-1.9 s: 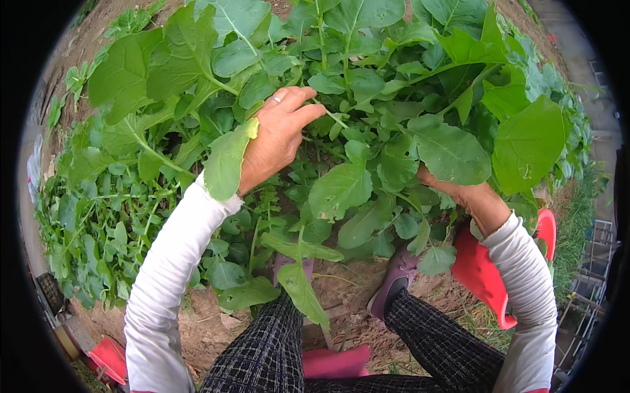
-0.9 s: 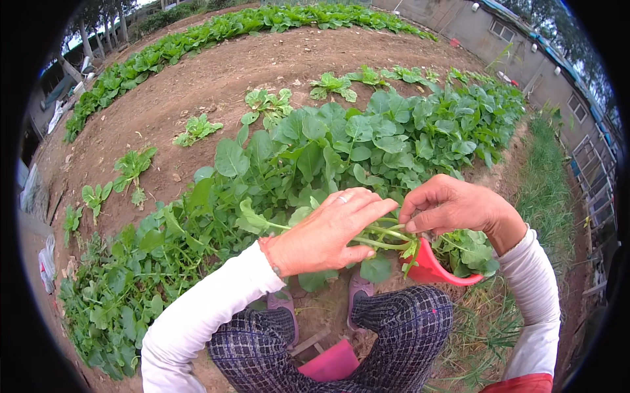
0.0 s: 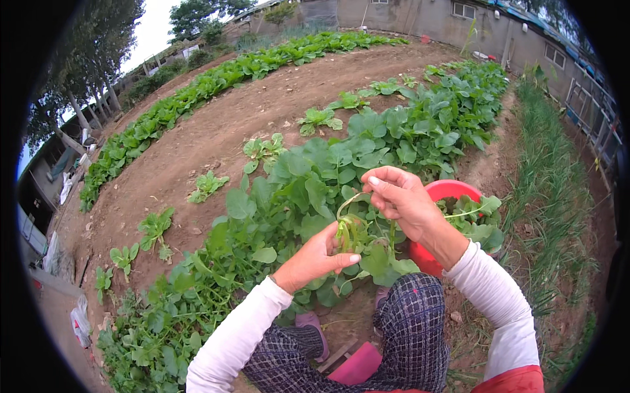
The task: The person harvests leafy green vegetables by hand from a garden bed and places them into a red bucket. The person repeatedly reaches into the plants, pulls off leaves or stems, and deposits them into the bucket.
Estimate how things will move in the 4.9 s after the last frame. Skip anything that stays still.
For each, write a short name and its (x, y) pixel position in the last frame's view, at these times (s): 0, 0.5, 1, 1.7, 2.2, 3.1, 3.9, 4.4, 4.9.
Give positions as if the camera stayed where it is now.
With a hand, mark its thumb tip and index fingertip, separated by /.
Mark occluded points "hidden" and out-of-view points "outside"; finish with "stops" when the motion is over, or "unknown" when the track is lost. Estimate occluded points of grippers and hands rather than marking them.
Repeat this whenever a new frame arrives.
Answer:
leafy green plant with thin root: (352, 234) (335, 243) (335, 241) (358, 216) (357, 216) (465, 170) (472, 221) (441, 233) hidden
small pale leaf on thin stalk: hidden hidden hidden (318, 211) (306, 238) (360, 273) stops
left hand: (362, 257)/(361, 225) (346, 253)/(351, 248) (342, 246)/(349, 238) (328, 233)/(332, 229) (341, 244)/(348, 238) (325, 295)/(330, 290) (314, 299)/(318, 296) (297, 273)/(305, 265) (256, 262)/(261, 251)
right hand: (370, 180)/(366, 178) (357, 184)/(359, 167) (333, 252)/(324, 225) (364, 202)/(356, 200) (369, 203)/(353, 202) (459, 158)/(454, 150) (443, 223)/(442, 212) (428, 224)/(422, 219) (302, 270)/(293, 262)

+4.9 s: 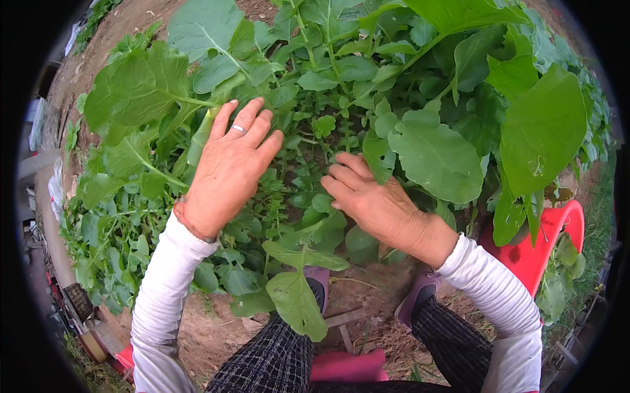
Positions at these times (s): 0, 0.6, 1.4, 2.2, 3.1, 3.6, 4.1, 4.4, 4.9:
left hand: (254, 155)/(274, 133) (231, 158)/(250, 137) (240, 162)/(254, 141) (295, 177)/(321, 153) (314, 212)/(336, 199) (376, 159)/(403, 141) (305, 111)/(325, 88) stops
right hand: (349, 204)/(337, 181) (358, 217)/(352, 197) (349, 147)/(342, 137) (406, 115)/(394, 103) (409, 162)/(400, 150) (376, 139)/(371, 122) (435, 119)/(428, 89) (431, 119)/(427, 89) (421, 129)/(408, 106)

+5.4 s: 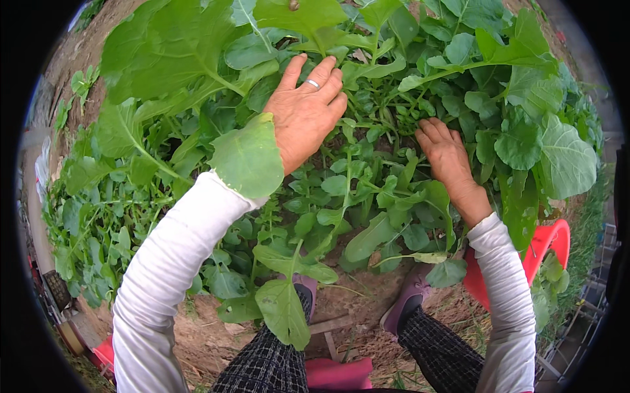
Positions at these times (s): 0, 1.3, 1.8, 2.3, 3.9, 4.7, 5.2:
left hand: (315, 115)/(338, 95) (319, 115)/(342, 95) (321, 125)/(347, 100) (318, 129)/(344, 102) (323, 133)/(347, 107) (320, 130)/(342, 106) (322, 131)/(342, 108)
right hand: (430, 149)/(422, 133) (411, 141)/(405, 135) (408, 130)/(407, 126) (421, 142)/(410, 131) (419, 142)/(418, 139) (402, 109)/(402, 109) (403, 132)/(403, 133)

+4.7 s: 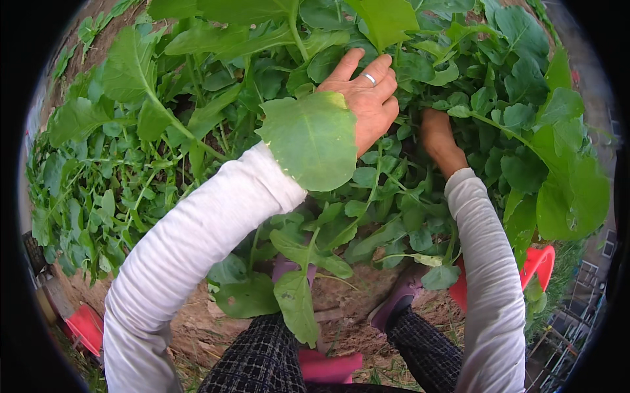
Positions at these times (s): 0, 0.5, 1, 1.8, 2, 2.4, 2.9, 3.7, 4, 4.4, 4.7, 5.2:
long-stemmed green plant with white root: hidden hidden hidden hidden hidden hidden (416, 142) (528, 122) hidden hidden (564, 347) (525, 295)
left hand: (359, 116)/(388, 97) (361, 117)/(388, 99) (359, 118)/(388, 102) (365, 121)/(387, 105) (367, 122)/(388, 107) (370, 121)/(387, 108) (365, 125)/(385, 109) (369, 137)/(402, 121) (366, 160)/(405, 144) (317, 239)/(371, 210) (245, 261)/(277, 240) (284, 260)/(314, 240)
right hand: (423, 111)/(422, 111) (420, 134)/(420, 134) (418, 137)/(418, 138) (419, 147)/(420, 146) (418, 137)/(419, 135) (419, 140)/(420, 138) (438, 154)/(434, 145) (565, 163)/(570, 155) unknown

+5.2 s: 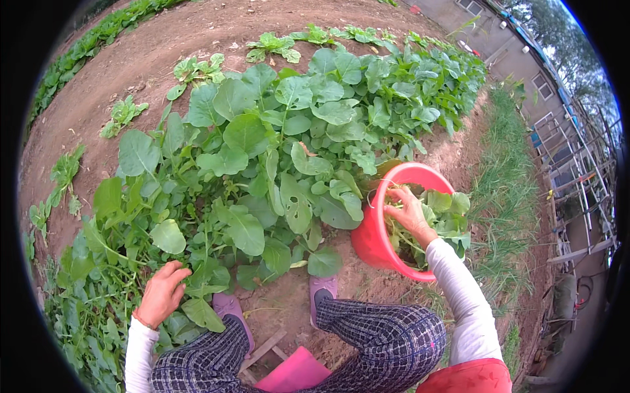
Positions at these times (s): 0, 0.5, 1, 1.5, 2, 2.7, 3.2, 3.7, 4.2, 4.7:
green leafy sprig with curved stem: hidden hidden hidden hidden hidden hidden (262, 177) (346, 213) (463, 225) (432, 224)
left hand: (184, 288)/(188, 273) (220, 233)/(228, 215) (205, 201)/(207, 189) (207, 210)/(212, 194) (228, 227)/(237, 209) (235, 235)/(244, 224) (216, 241)/(224, 233) (228, 242)/(234, 236) (224, 251)/(235, 244) (223, 253)/(233, 245)
right hand: (387, 210)/(392, 196) (410, 226)/(409, 224) (240, 219)/(230, 210) (250, 216)/(241, 203) (249, 206)/(235, 203) (260, 199)/(252, 189) (276, 199)/(273, 198) (384, 201)/(375, 195) (480, 184)/(478, 183) (439, 207)/(431, 196)

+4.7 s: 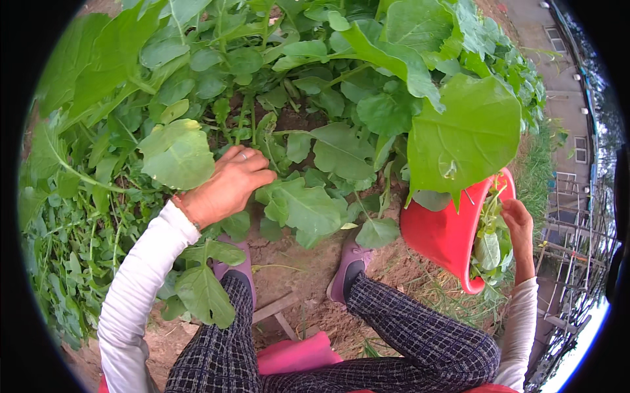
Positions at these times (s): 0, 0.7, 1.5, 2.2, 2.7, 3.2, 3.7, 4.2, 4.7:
right hand: (503, 218)/(503, 203) (433, 245)/(420, 238) (308, 102)/(304, 99) (298, 90)/(301, 81) (300, 81)/(304, 72) (300, 71)/(305, 69) (296, 73)/(301, 69) (299, 72)/(304, 68) (303, 70)/(308, 65)

